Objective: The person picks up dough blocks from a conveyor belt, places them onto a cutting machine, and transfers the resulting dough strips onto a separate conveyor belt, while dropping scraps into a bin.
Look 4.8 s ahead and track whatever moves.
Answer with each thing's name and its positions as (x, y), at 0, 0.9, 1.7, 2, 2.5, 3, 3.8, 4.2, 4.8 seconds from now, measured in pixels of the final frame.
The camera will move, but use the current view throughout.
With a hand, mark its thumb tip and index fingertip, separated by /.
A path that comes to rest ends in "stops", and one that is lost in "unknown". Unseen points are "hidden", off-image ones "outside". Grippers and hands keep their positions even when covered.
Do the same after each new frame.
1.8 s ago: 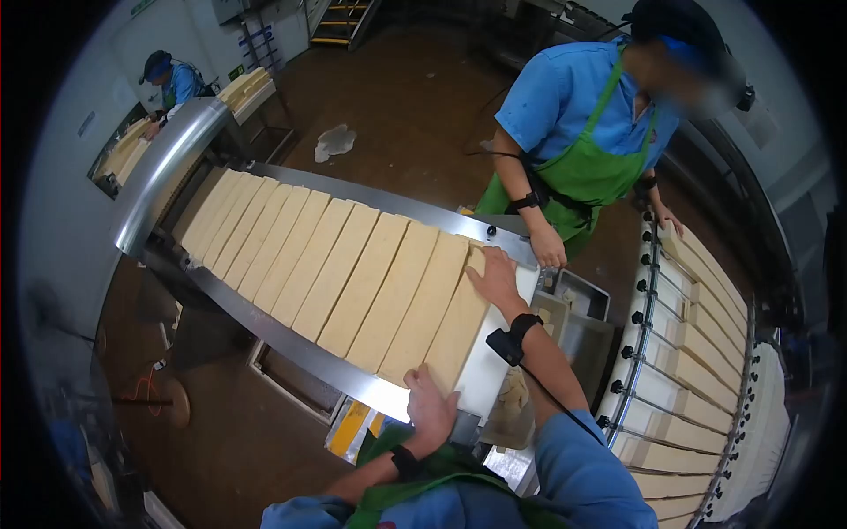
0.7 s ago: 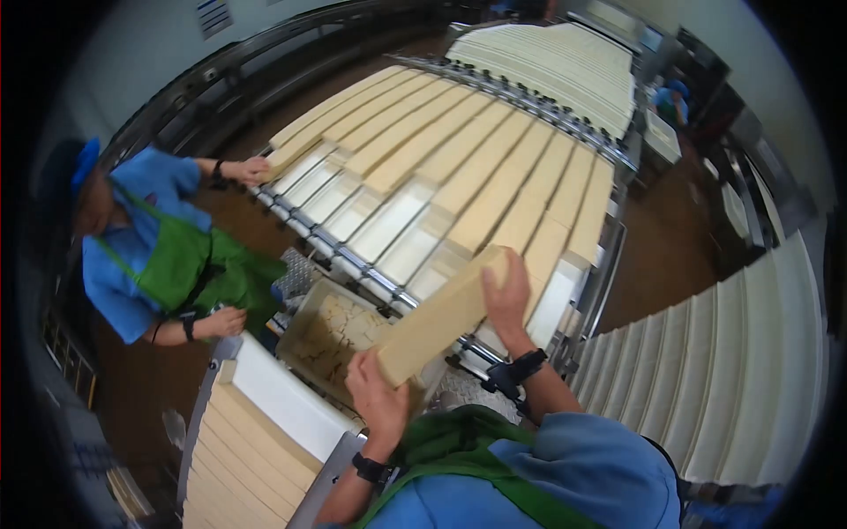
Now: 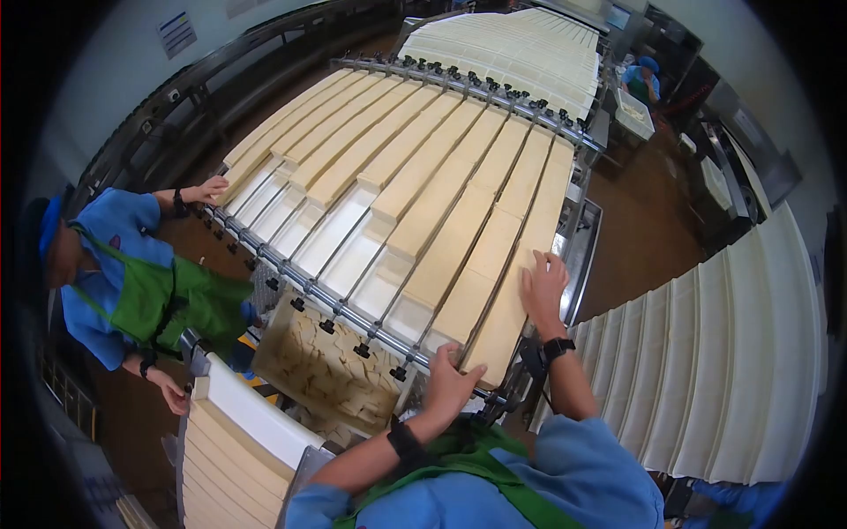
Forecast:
long pale dough block: (508, 317) (521, 276) hidden hidden hidden (519, 270) stops
long pale dough block: (233, 463) (233, 463) (240, 449) (243, 448) (243, 428) (250, 383) (321, 232) (311, 241) (327, 219)
long pale dough block: (226, 479) (226, 479) (226, 479) (226, 479) (226, 479) (226, 479) (226, 479) (226, 479) (234, 446)
left hand: (482, 368)/(455, 347) (343, 387)/(317, 364) (279, 480)/(260, 496) (285, 479)/(262, 492) (275, 466)/(251, 476) (278, 431)/(245, 432) (298, 254)/(272, 244) (288, 276)/(280, 265) (274, 479)/(256, 493)
right hand: (523, 271)/(535, 251) (469, 376)/(462, 333) (204, 435)/(187, 422) (203, 431)/(193, 417) (210, 395)/(207, 374) (235, 347)/(232, 320) (337, 216)/(342, 188) (304, 269)/(295, 243) (205, 414)/(191, 404)

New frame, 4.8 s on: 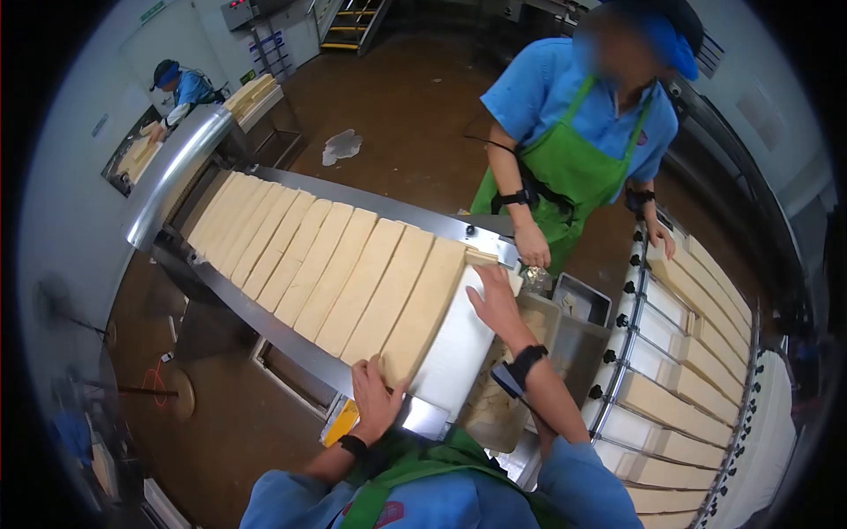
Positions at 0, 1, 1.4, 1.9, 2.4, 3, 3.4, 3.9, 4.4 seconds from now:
long pale dough block: (423, 311) (461, 330) (508, 355) (636, 435) (641, 435) (653, 439) (653, 442) (663, 460) (657, 462)
small dough end slice: hidden hidden hidden hidden hidden (612, 407) (561, 396) hidden hidden
left hand: (404, 381)/(378, 355) (432, 385)/(411, 348) (457, 390)/(453, 356) (587, 432)/(623, 408) (602, 440)/(636, 413) (607, 412)/(620, 397) (556, 401)/(567, 379) (430, 411)/(436, 408) (409, 415)/(409, 418)
right hand: (470, 291)/(476, 267) (494, 284)/(515, 276) (551, 332)/(575, 324) (667, 431)/(674, 435) (655, 426)/(664, 436) (610, 425)/(638, 416) (604, 424)/(613, 412) stops

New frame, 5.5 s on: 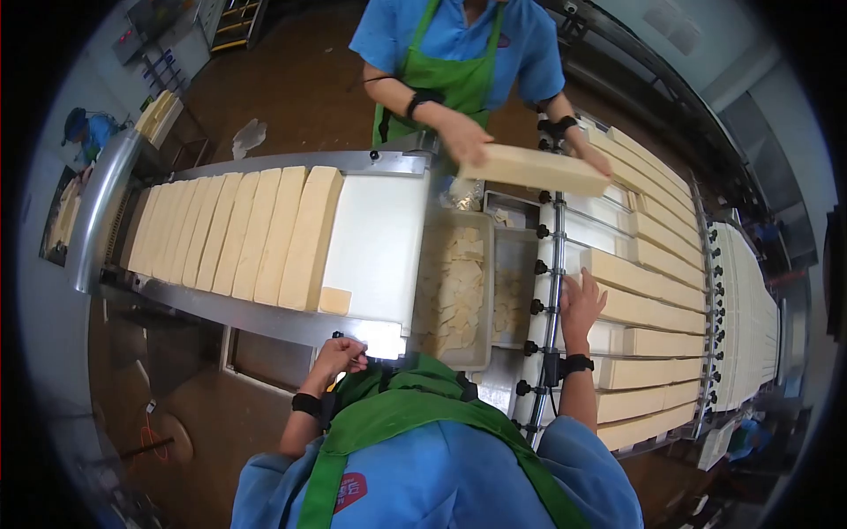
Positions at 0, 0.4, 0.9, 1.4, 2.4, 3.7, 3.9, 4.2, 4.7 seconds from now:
long pale dough block: (311, 238) (311, 238) (307, 233) (310, 241) (479, 278) (604, 338) (599, 336) (594, 336) (578, 332)
left hand: (360, 343)/(363, 349) (323, 326)/(326, 333) (310, 295)/(277, 282) (312, 292)/(278, 280) (421, 294)/(414, 256) (578, 332)/(590, 307) (579, 346)/(591, 312) (567, 355)/(591, 318) (557, 350)/(587, 316)
right hand: (565, 294)/(567, 275) (559, 290)/(576, 266) (330, 200)/(329, 179) (310, 191)/(321, 175) (542, 273)/(566, 273) (599, 334)/(621, 335) (630, 336)/(647, 340) (631, 330)/(640, 340) (619, 323)/(620, 338)

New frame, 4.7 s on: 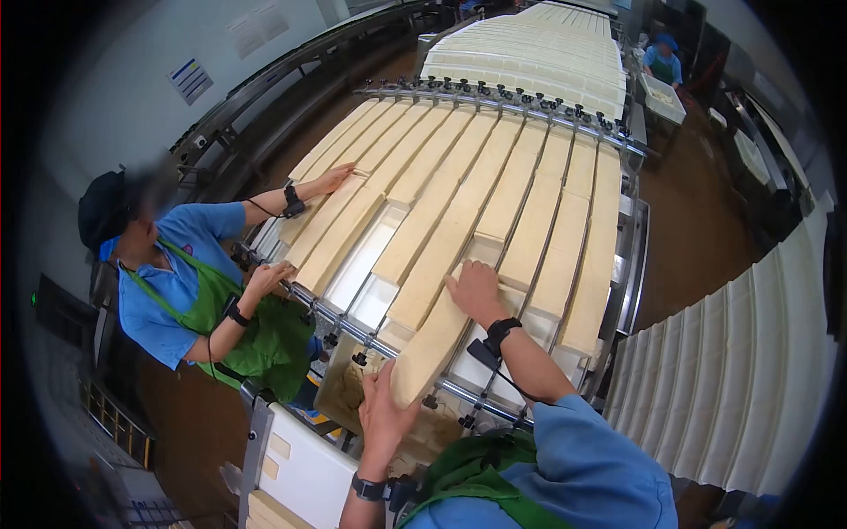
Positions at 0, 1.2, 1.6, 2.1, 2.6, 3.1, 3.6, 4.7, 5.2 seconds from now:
long pale dough block: (431, 341) (451, 308) (417, 338) (451, 299) hidden hidden hidden (450, 309) (450, 309)
long pale dough block: outside outside outside outside outside outside outside (342, 442) (475, 361)
left hand: (417, 402)/(392, 361) (422, 353)/(406, 327) (400, 384)/(385, 350) (341, 503)/(322, 495) outside outside outside (349, 479)/(315, 469) (456, 417)/(431, 391)
right hand: (446, 276)/(468, 273) (439, 313)/(458, 281) (425, 365)/(412, 334) (432, 346)/(422, 317) (284, 523)/(265, 522) (267, 510)/(255, 500) (267, 510)/(257, 500) (354, 400)/(361, 374) (482, 298)/(501, 285)

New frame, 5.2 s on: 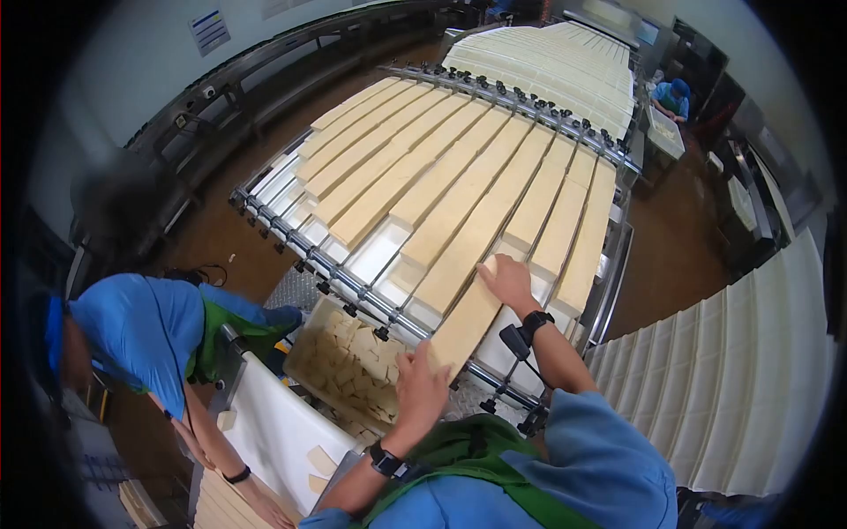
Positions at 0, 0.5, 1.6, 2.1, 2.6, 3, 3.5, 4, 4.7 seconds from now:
long pale dough block: (470, 320) (482, 302) (481, 292) (487, 288) stops
long pale dough block: (235, 524) (235, 524) (235, 524) (235, 524) (249, 497) (249, 495) (252, 493) (258, 461) (461, 364)
left hand: (448, 371)/(427, 342) (443, 344)/(442, 316) (369, 426)/(361, 417) (329, 459)/(324, 450) (298, 526)/outside (288, 517)/outside (289, 511)/(273, 524) (294, 488)/(269, 487) (426, 422)/(404, 387)
right hand: (478, 268)/(496, 260) (488, 273)/(508, 249) (447, 349)/(437, 345) (454, 346)/(433, 331) (300, 423)/(277, 412) (222, 469)/(209, 456) (223, 455)/(217, 441) (254, 411)/(259, 390) (516, 290)/(526, 278)

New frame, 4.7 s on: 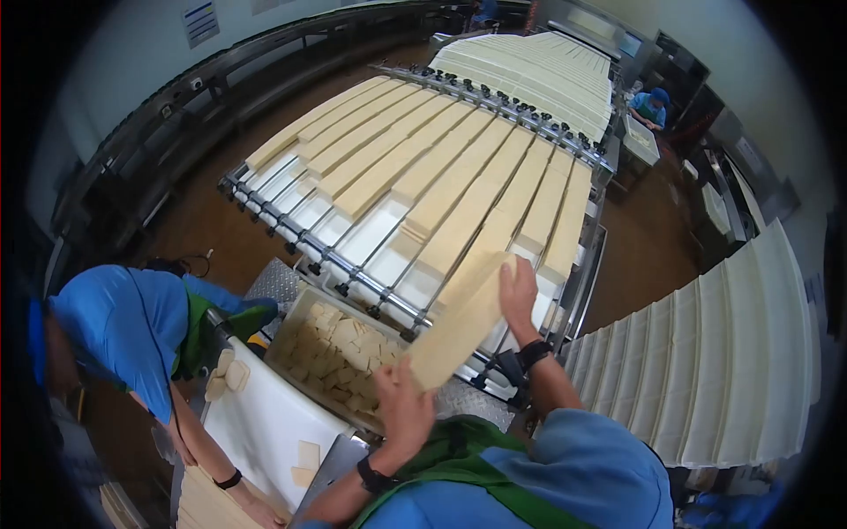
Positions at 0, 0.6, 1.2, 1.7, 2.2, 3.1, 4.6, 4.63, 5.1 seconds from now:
long pale dough block: (461, 324) (502, 300) (508, 289) (529, 274) (529, 274) (529, 274) (529, 274) (529, 274) hidden
long pale dough block: (225, 511) (225, 511) (225, 511) (225, 511) (235, 487) (254, 447) (539, 316) (538, 318) (534, 311)
left hand: (423, 393)/(401, 356) (481, 339)/(469, 307) (415, 364)/(394, 329) (285, 476)/(266, 477) (276, 515)/outside (270, 491)/(241, 488) (517, 358)/(489, 335) (516, 358)/(489, 335) (512, 370)/(499, 328)
right hand: (503, 266)/(512, 256) (496, 293)/(508, 267) (477, 348)/(469, 317) (368, 383)/(344, 360) (209, 466)/(196, 455) (236, 400)/(241, 382) (557, 278)/(562, 260) (555, 282)/(560, 264) (521, 370)/(516, 327)

